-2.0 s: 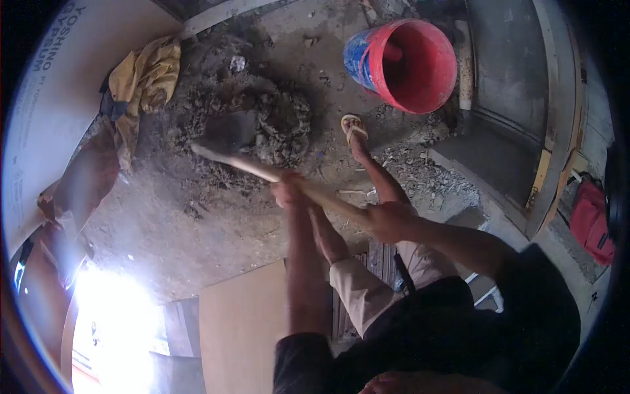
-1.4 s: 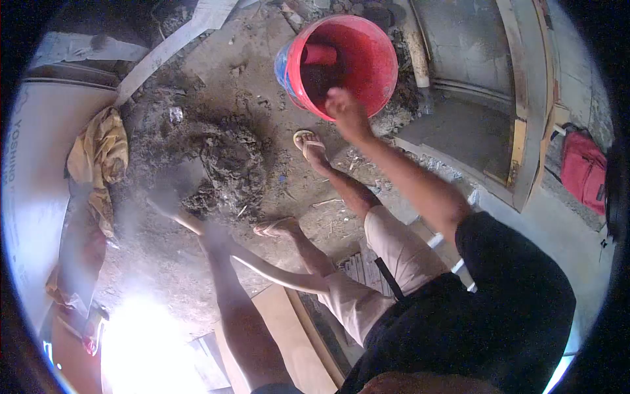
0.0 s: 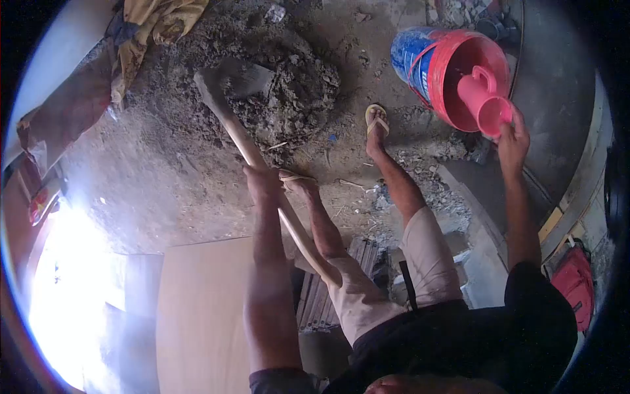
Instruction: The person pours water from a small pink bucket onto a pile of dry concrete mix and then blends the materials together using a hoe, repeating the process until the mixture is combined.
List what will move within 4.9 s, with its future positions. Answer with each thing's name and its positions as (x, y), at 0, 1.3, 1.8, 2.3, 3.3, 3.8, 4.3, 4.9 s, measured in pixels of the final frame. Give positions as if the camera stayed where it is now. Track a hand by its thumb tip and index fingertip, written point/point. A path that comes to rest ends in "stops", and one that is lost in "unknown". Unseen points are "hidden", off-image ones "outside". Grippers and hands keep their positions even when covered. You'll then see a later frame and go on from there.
wooden-handled hoe: (250, 155) (264, 150) (262, 148) (264, 148) (265, 147) (273, 147) (226, 167) (252, 150)
small pink water scoop: (484, 103) (289, 107) (359, 113) (300, 133) (464, 100) hidden hidden hidden
left hand: (273, 167)/(261, 168) (290, 178)/(272, 171) (287, 173)/(269, 168) (290, 174)/(271, 169) (292, 159)/(282, 164) (302, 157)/(295, 162) (267, 182)/(259, 184) (273, 155)/(267, 155)
right hand: (501, 119)/(503, 100) (301, 98)/(302, 99) (367, 108)/(364, 95) (294, 116)/(297, 113) (475, 104)/(475, 86) (338, 253)/(344, 232) (331, 265)/(332, 249) (305, 257)/(308, 247)

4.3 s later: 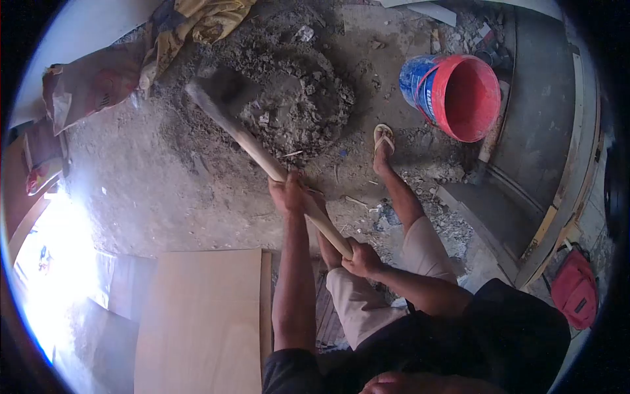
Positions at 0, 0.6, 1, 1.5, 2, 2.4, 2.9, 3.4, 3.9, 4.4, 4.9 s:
wooden-handled hoe: (255, 150) (279, 140) (267, 155) (227, 128) (274, 124) (263, 135) (296, 81) (284, 127) (261, 76) (309, 118) (318, 67)
left hand: (293, 166)/(285, 169) (296, 151)/(289, 152) (292, 176)/(282, 177) (264, 141)/(252, 142) (291, 136)/(282, 137) (288, 157)/(276, 158) (314, 101)/(301, 100) (305, 157)/(294, 153) (289, 92)/(276, 92) (335, 143)/(321, 143) (333, 83)/(311, 71)
right hand: (344, 257)/(346, 242) (320, 245)/(323, 236) (323, 278)/(326, 261) (327, 240)/(324, 218) (324, 237)/(325, 218) (321, 265)/(324, 251) (332, 217)/(333, 200) (322, 271)/(325, 252) (333, 210)/(335, 190) (360, 247)/(363, 231) (347, 171)/(351, 161)

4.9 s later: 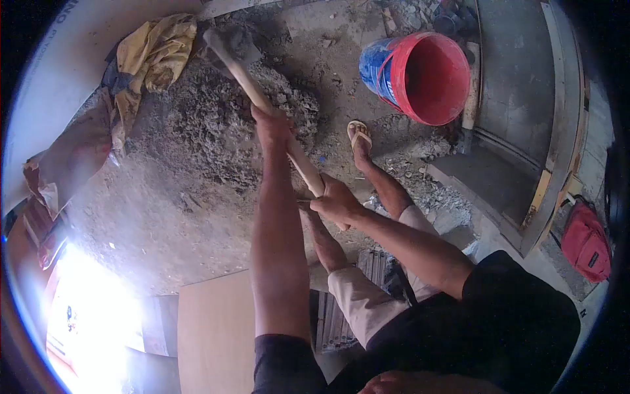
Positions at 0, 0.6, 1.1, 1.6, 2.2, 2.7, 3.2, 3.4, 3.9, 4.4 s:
wooden-handled hoe: (261, 102) (276, 132) (224, 175) (252, 187) (266, 178) (259, 171) (284, 129) (311, 102) (337, 152) (306, 160)
left hand: (282, 111)/(258, 103) (297, 151)/(278, 141) (279, 220)/(267, 214) (291, 206)/(281, 204) (303, 198)/(293, 197) (297, 192)/(286, 191) (326, 164)/(304, 154) (339, 123)/(308, 107) (352, 163)/(325, 144) (323, 170)/(301, 150)
right hand: (313, 202)/(316, 189) (310, 246)/(312, 230) (315, 288)/(319, 277) (338, 273)/(337, 253) (350, 260)/(350, 247) (345, 252)/(344, 241) (357, 247)/(353, 233) (352, 217)/(348, 205) (349, 250)/(351, 247) (316, 277)/(316, 258)

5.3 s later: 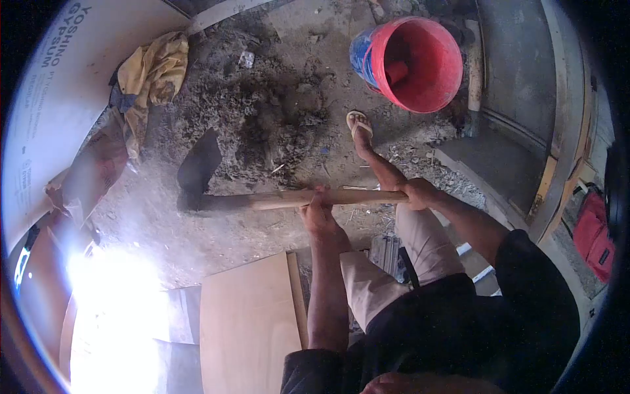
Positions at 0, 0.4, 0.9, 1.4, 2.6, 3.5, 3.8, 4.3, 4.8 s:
wooden-handled hoe: (270, 200) (275, 172) (289, 118) (305, 148) (313, 196) (265, 188) (268, 183) (265, 190) (253, 199)
left hand: (320, 192)/(313, 187) (305, 169)/(301, 168) (327, 139)/(311, 127) (323, 154)/(324, 151) (335, 192)/(334, 195) (325, 202)/(316, 197) (297, 180)/(292, 180) (303, 194)/(295, 192) (293, 200)/(288, 200)
right hand: (406, 204)/(397, 193) (383, 208)/(376, 193) (377, 227)/(378, 209) (356, 226)/(357, 204) (320, 275)/(315, 262) (380, 239)/(370, 227) (368, 216)/(362, 203) (372, 230)/(367, 222) (366, 233)/(361, 223)

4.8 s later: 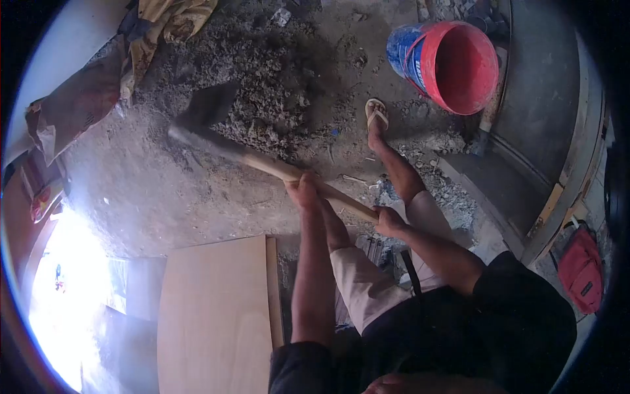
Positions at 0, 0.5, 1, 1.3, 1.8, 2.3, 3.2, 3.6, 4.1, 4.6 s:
wooden-handled hoe: (258, 162) (259, 188) (278, 183) (284, 176) (283, 156) (238, 169) (273, 166) (231, 164) (250, 147) (259, 137)
left hand: (308, 170)/(301, 168) (317, 199)/(310, 194) (322, 197)/(316, 191) (320, 191)/(315, 185) (318, 175)/(313, 170) (283, 179)/(274, 177) (299, 172)/(294, 169) (280, 175)/(270, 171) (281, 156)/(273, 153) (282, 143)/(280, 144)
right hand: (376, 224)/(371, 213) (383, 236)/(380, 228) (381, 247)/(378, 239) (378, 248)/(375, 240) (374, 242)/(370, 232) (357, 239)/(354, 227) (362, 241)/(363, 229) (354, 231)/(353, 220) (344, 231)/(344, 217) (340, 220)/(342, 204)

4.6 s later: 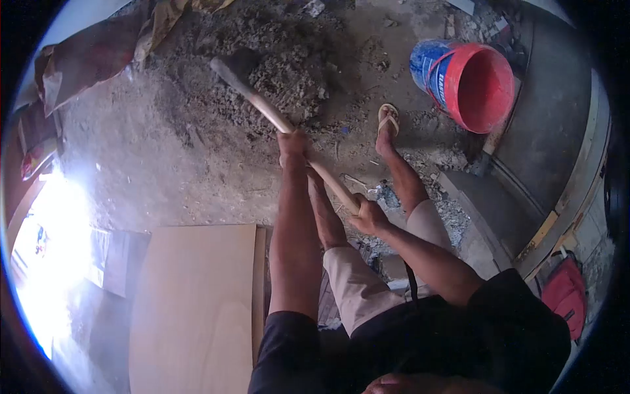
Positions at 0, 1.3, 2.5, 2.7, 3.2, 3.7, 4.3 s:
wooden-handled hoe: (278, 119) (234, 143) (246, 116) (228, 104) (261, 112) (271, 133) (277, 140)
left hand: (299, 130)/(296, 130) (276, 153)/(265, 154) (284, 137)/(269, 134) (277, 128)/(261, 123) (296, 137)/(279, 125) (296, 147)/(289, 145) (316, 163)/(299, 154)
right hand: (349, 215)/(352, 200) (348, 224)/(348, 211) (327, 230)/(328, 222) (329, 215)/(333, 203) (331, 229)/(333, 216) (344, 242)/(343, 227) (367, 261)/(370, 240)

